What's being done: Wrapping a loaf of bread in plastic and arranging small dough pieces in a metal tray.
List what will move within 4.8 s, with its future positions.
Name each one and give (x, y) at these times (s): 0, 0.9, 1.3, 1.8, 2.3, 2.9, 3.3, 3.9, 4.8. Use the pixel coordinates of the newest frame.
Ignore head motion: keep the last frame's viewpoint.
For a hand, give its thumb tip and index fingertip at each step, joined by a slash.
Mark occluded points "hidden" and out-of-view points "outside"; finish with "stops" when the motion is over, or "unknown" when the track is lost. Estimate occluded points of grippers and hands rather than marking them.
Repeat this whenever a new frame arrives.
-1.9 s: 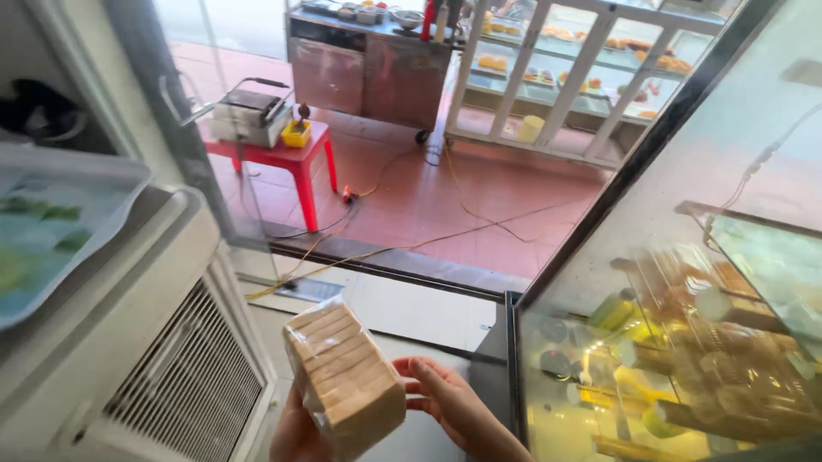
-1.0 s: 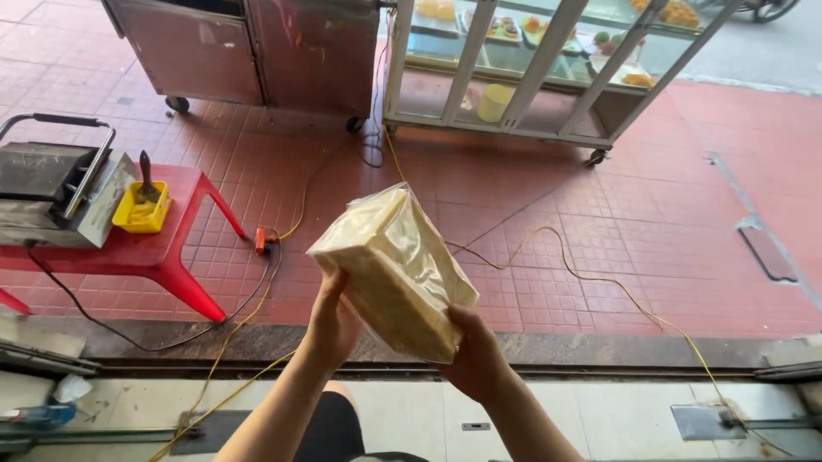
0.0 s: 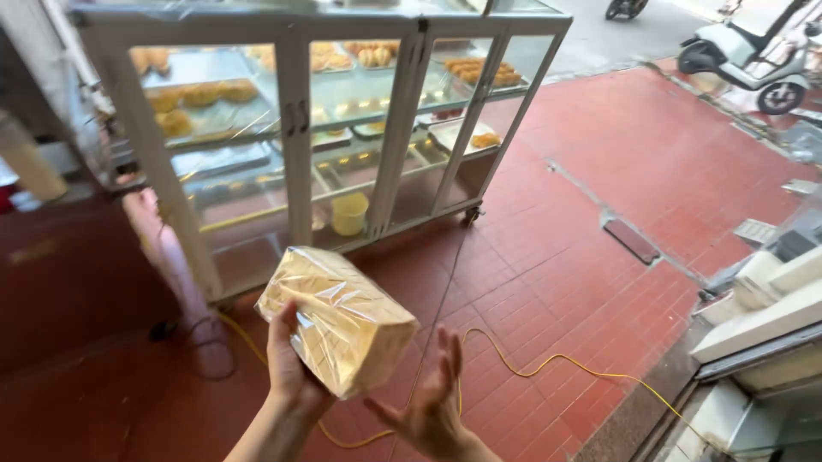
plastic-wrapped loaf of sliced bread: (338, 322) outside outside outside outside hidden hidden hidden hidden
left hand: (286, 302)/(326, 286) outside outside outside outside outside unknown
right hand: (366, 399)/(444, 353) outside outside outside outside outside unknown

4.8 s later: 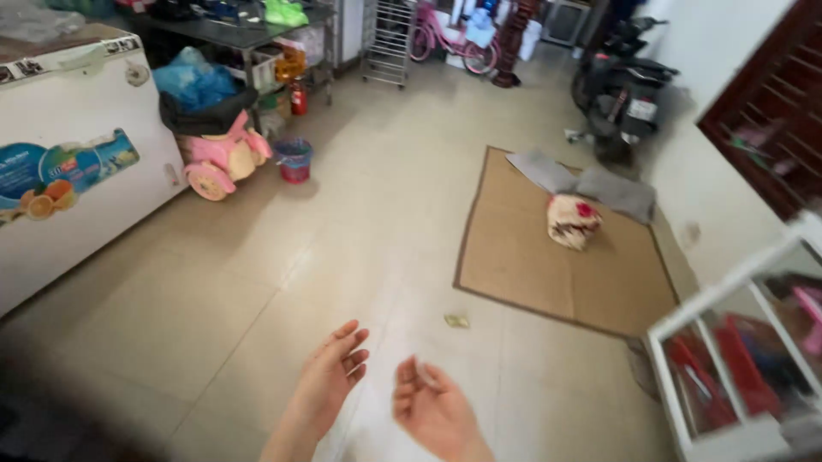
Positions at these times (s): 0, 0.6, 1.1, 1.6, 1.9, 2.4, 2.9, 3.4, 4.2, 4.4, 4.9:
oblong lump of white dough: hidden hidden hidden (240, 12) (240, 12) (240, 12) (240, 12) (240, 12) (243, 12) (242, 3) outside
left hand: (347, 337)/(356, 323) (348, 146)/(350, 145) (316, 99)/(316, 100) (325, 48)/(325, 51) (325, 29)/(326, 31) (281, 19)/(279, 23) (259, 16)/(260, 8) (257, 20)/(257, 23) (244, 14)/(240, 12) (247, 4)/(242, 4) outside
right hand: (436, 366)/(426, 360) (504, 254)/(499, 251) (398, 104)/(396, 101) (428, 110)/(426, 107) (415, 102)/(413, 101) (337, 28)/(335, 27) (327, 12)/(326, 11) outside outside stops

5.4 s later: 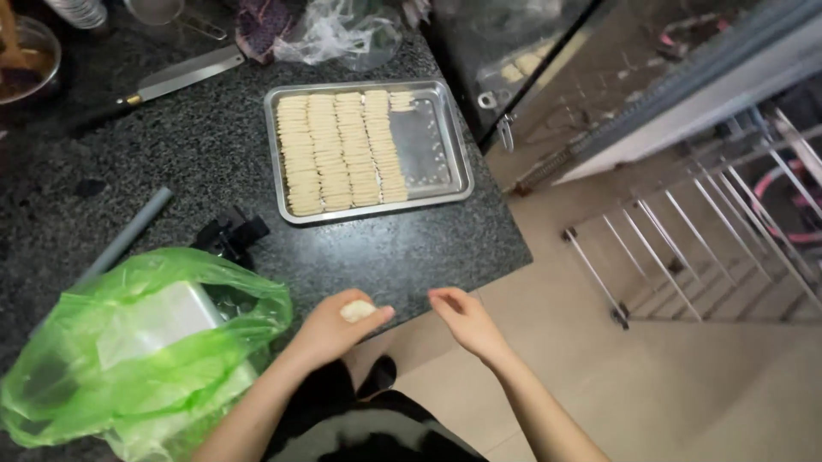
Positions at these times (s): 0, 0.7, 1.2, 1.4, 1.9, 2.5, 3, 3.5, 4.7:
oblong lump of white dough: (358, 311) (344, 244) (345, 263) (361, 262) (309, 389) outside outside hidden hidden
metal tray of dough strips: (367, 150) (371, 140) (399, 164) (408, 175) (392, 229) hidden hidden hidden hidden
left hand: (385, 311)/(371, 314) (353, 257)/(347, 233) (347, 236)/(349, 261) (338, 238)/(348, 239) outside/(314, 373) outside outside outside unknown
right hand: (434, 299)/(428, 295) (423, 220)/(422, 189) (459, 241)/(455, 214) (460, 240)/(456, 220) (304, 415)/(292, 395) outside outside unknown

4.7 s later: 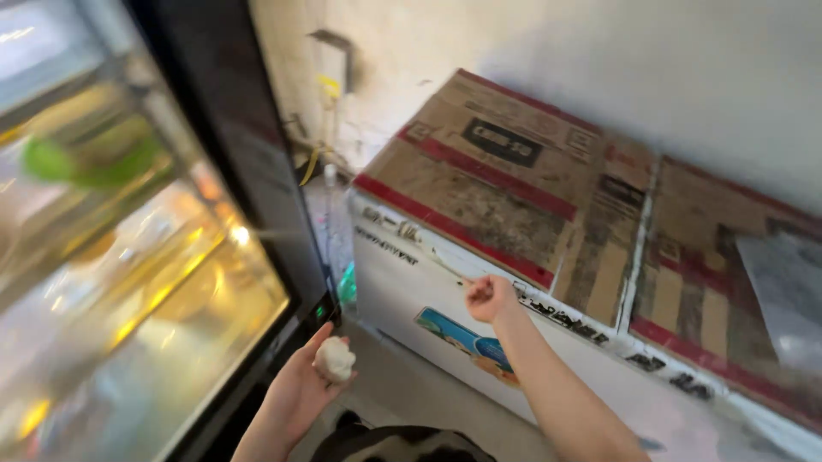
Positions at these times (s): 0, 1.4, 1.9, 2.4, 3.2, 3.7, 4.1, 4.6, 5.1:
oblong lump of white dough: (335, 361) (401, 202) (399, 227) (370, 239) (504, 190) (593, 220) (645, 246) (677, 291) (688, 386)
cardboard-covered chest freezer lid: (507, 180) hidden (565, 71) (565, 71) (565, 71) (565, 71) (565, 71) (610, 64) (674, 54)
pale teal plastic bag of dough: hidden (446, 184) (430, 239) (431, 242) (680, 214) (734, 272) stops
left hand: (304, 341)/(327, 327) (401, 183)/(405, 188) (397, 211)/(400, 220) (366, 223)/(370, 228) (499, 156)/(522, 181) (592, 188)/(612, 219) outside unknown

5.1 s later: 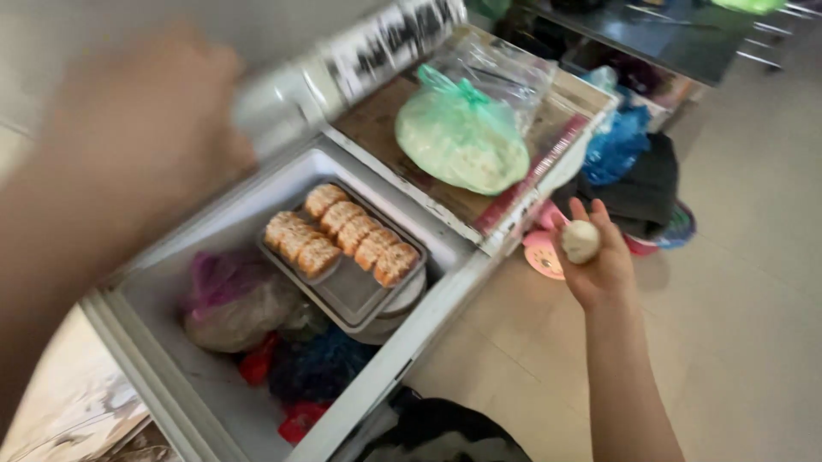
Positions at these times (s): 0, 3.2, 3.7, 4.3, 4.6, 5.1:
oblong lump of white dough: (579, 241) outside outside outside outside outside
pale teal plastic bag of dough: (461, 136) outside outside outside outside outside
left hand: (285, 152)/(280, 42) outside outside outside outside outside
right hand: (600, 216)/(597, 201) outside outside outside outside outside

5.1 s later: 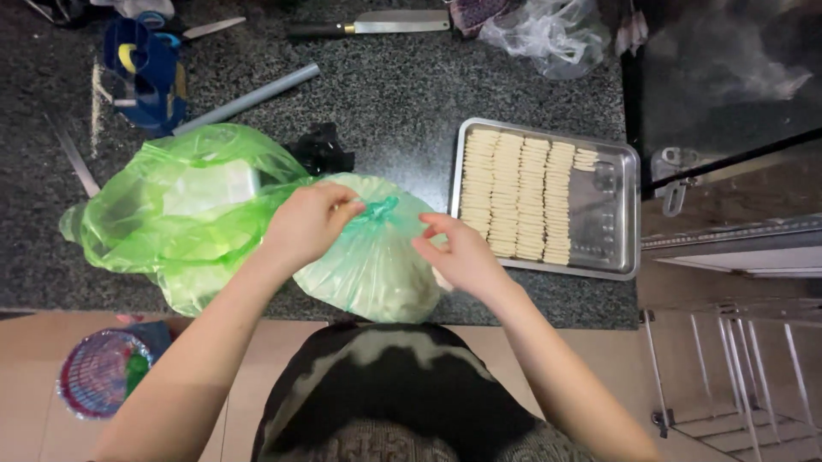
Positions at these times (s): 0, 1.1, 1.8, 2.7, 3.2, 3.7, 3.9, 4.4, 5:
oblong lump of white dough: (443, 277) (475, 312) (407, 230) (426, 257) stops
pale teal plastic bag of dough: (372, 250) (368, 253) (357, 258) (368, 258) (366, 256) (358, 249) stops
left hand: (361, 215)/(353, 211) (288, 217)/(290, 204) (331, 224)/(323, 192) (326, 183)/(312, 160) (316, 224)/(314, 163) (465, 224)/(472, 216) (560, 265)/(561, 238) (553, 261)/(562, 201) (564, 248)/(568, 218)
right hand: (418, 244)/(422, 223) (460, 284)/(465, 275) (437, 223)/(412, 204) (420, 275)/(409, 264) (442, 324)/(500, 269) (581, 273)/(592, 251) (576, 265)/(589, 211) (576, 262)/(580, 201) (585, 247)/(589, 219)

